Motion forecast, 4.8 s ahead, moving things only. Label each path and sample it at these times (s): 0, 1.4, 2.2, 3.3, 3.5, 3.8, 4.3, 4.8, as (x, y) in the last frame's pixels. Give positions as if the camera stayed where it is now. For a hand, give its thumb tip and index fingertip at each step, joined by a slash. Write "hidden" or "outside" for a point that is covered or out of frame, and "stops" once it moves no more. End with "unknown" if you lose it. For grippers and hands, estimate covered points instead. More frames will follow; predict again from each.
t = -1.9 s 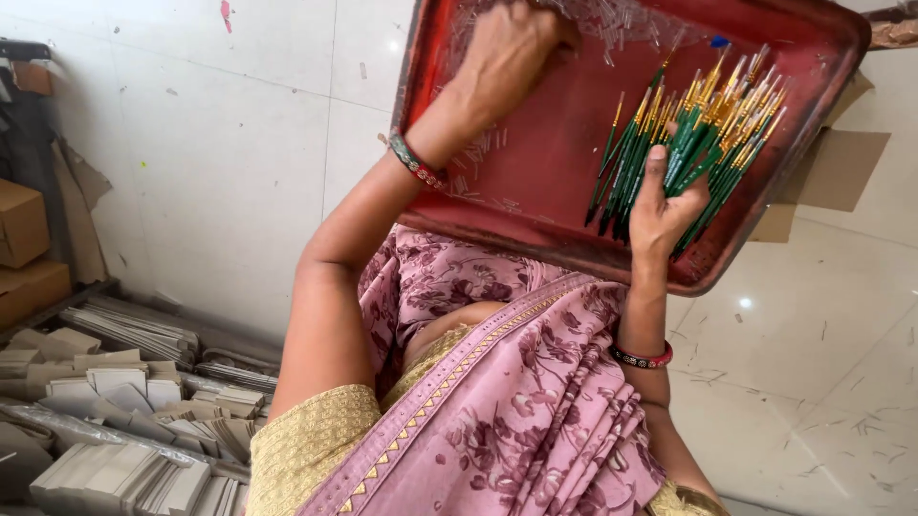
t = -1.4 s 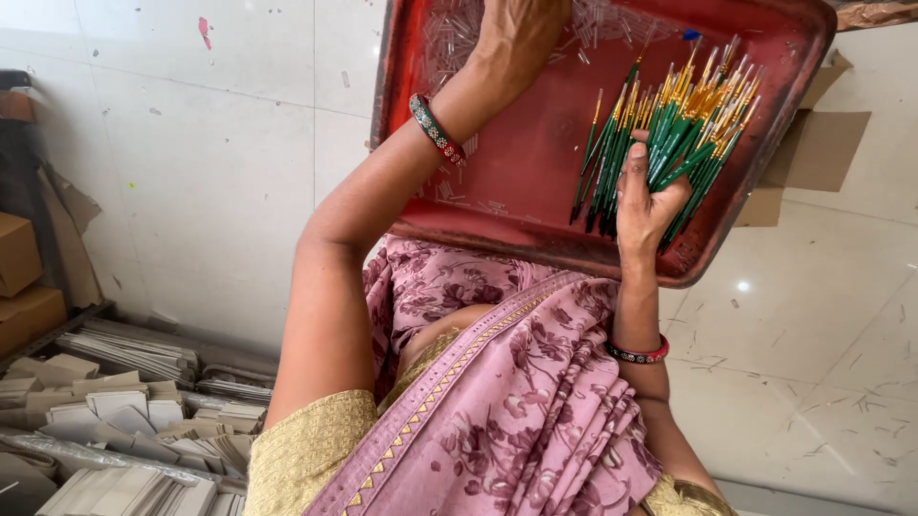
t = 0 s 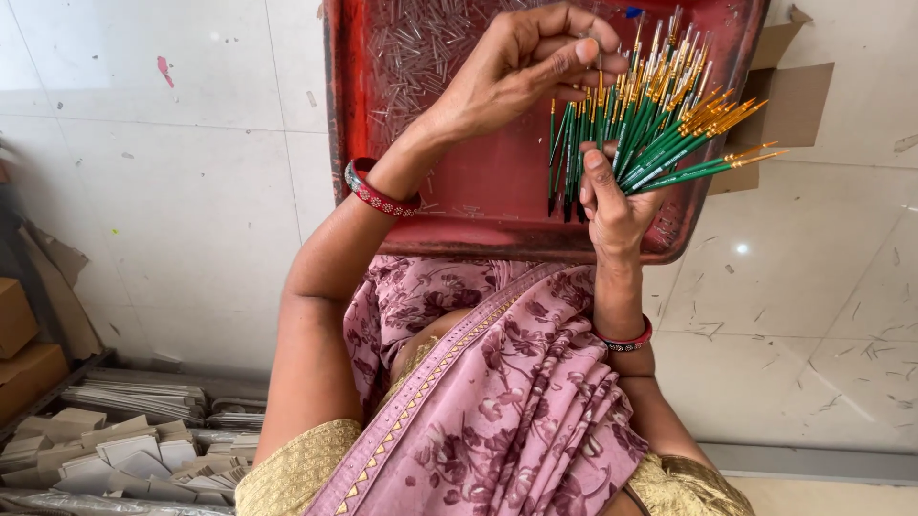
bunch of green paintbrushes: (663, 152) (617, 130) (653, 151) (613, 132) (614, 132) (634, 124) (638, 125) (644, 142)
left hand: (585, 46)/(611, 40) (579, 56)/(578, 39) (570, 40)/(599, 30) unknown
right hand: (595, 154)/(606, 151) (585, 129)/(593, 123) (591, 153)/(591, 147) (575, 134)/(575, 123) (579, 134)/(577, 127) (597, 131)/(592, 113) (592, 129)/(582, 124) (589, 145)/(583, 148)

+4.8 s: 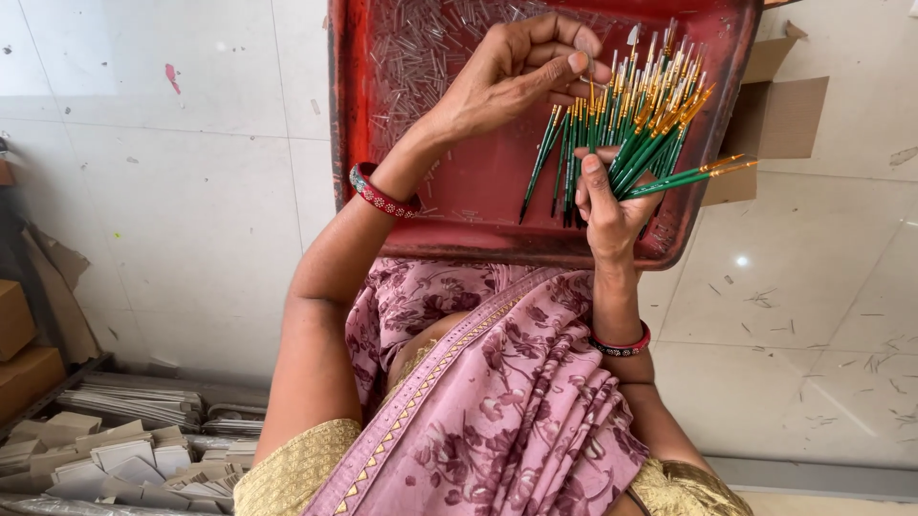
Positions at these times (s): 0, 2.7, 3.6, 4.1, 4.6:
bunch of green paintbrushes: (645, 155) (624, 134) (633, 138) (635, 150) (631, 128)
thin green paintbrush: hidden hidden (591, 124) (587, 137) (532, 160)
left hand: (576, 57)/(592, 52) (427, 29)/(432, 36) (549, 90)/(558, 64) (576, 72)/(593, 62) (565, 90)/(570, 78)
right hand: (591, 158)/(585, 161) (590, 143)/(594, 131) (588, 146)/(579, 149) (583, 159)/(581, 156) (603, 138)/(594, 118)

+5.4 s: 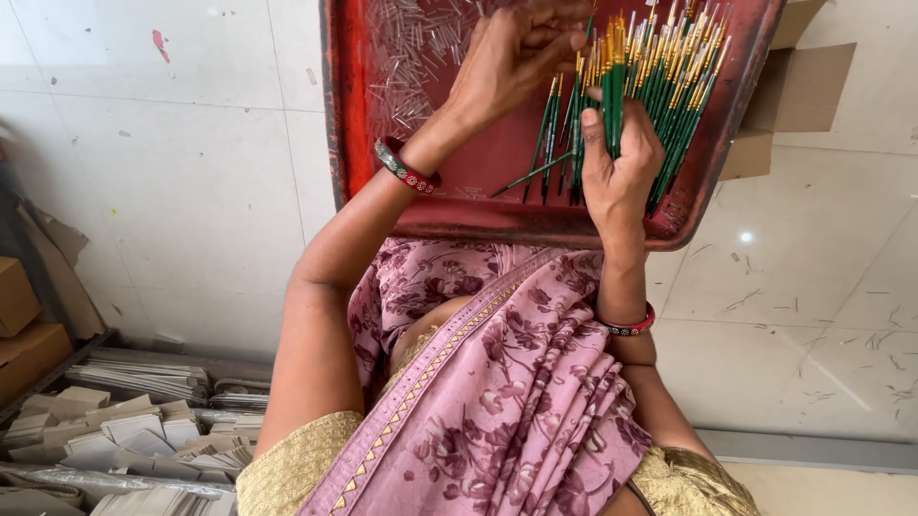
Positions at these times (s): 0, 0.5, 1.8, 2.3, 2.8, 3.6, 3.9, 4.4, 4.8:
bunch of green paintbrushes: (614, 103) (641, 114) (601, 108) (596, 110) (615, 114) (641, 125) (639, 122) (638, 106) (637, 121)
thin green paintbrush: hidden hidden hidden hidden hidden (587, 127) (586, 123) (539, 160) (494, 130)
thin green paintbrush: hidden hidden hidden hidden hidden hidden hidden (602, 102) (588, 121)
left hand: (579, 42)/(585, 15) (591, 44)/(608, 31) unknown
right hand: (590, 112)/(596, 107) (595, 129)/(594, 126) (584, 121)/(564, 120) (579, 125)/(557, 125) (603, 118)/(574, 103) (579, 139)/(578, 143) (582, 133)/(577, 134) (605, 118)/(585, 108) (581, 136)/(581, 140)

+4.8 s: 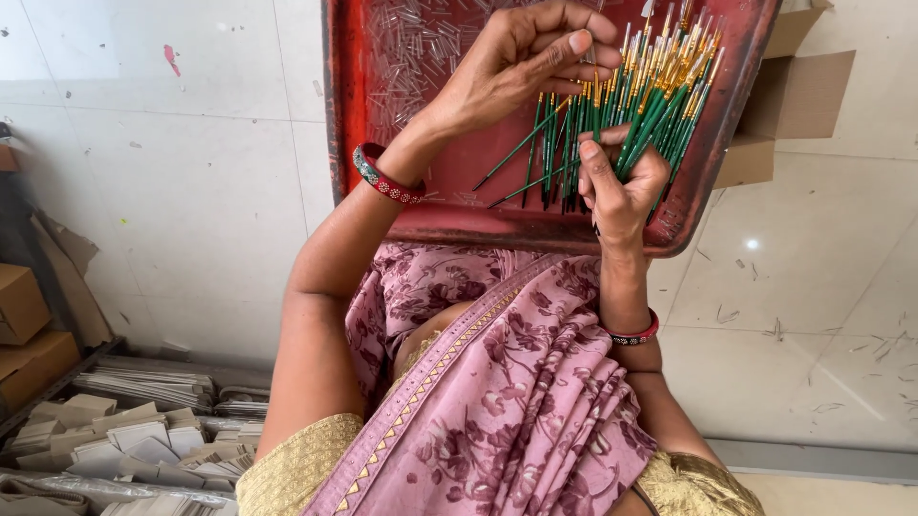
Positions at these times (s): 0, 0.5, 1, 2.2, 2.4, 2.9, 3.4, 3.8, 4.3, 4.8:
bunch of green paintbrushes: (645, 126) (611, 111) (633, 122) (634, 121) (634, 124) (614, 130) (624, 108) (633, 126) (605, 119) (689, 118)
thin green paintbrush: (597, 126) (531, 124) (513, 149) stops
left hand: (577, 41)/(606, 33) (558, 50)/(565, 17) (582, 61)/(599, 50) (580, 62)/(587, 47) (571, 33)/(598, 27) (580, 51)/(578, 41) (575, 69)/(579, 58) (560, 40)/(586, 42) (550, 60)/(538, 61) (413, 109)/(410, 103)
right hand: (589, 141)/(590, 145) (580, 119)/(586, 112) (589, 135)/(584, 137) (598, 133)/(590, 132) (586, 140)/(590, 148) (580, 134)/(583, 134) (601, 128)/(586, 117) (586, 140)/(573, 140) (589, 124)/(575, 118) (666, 120)/(660, 101)

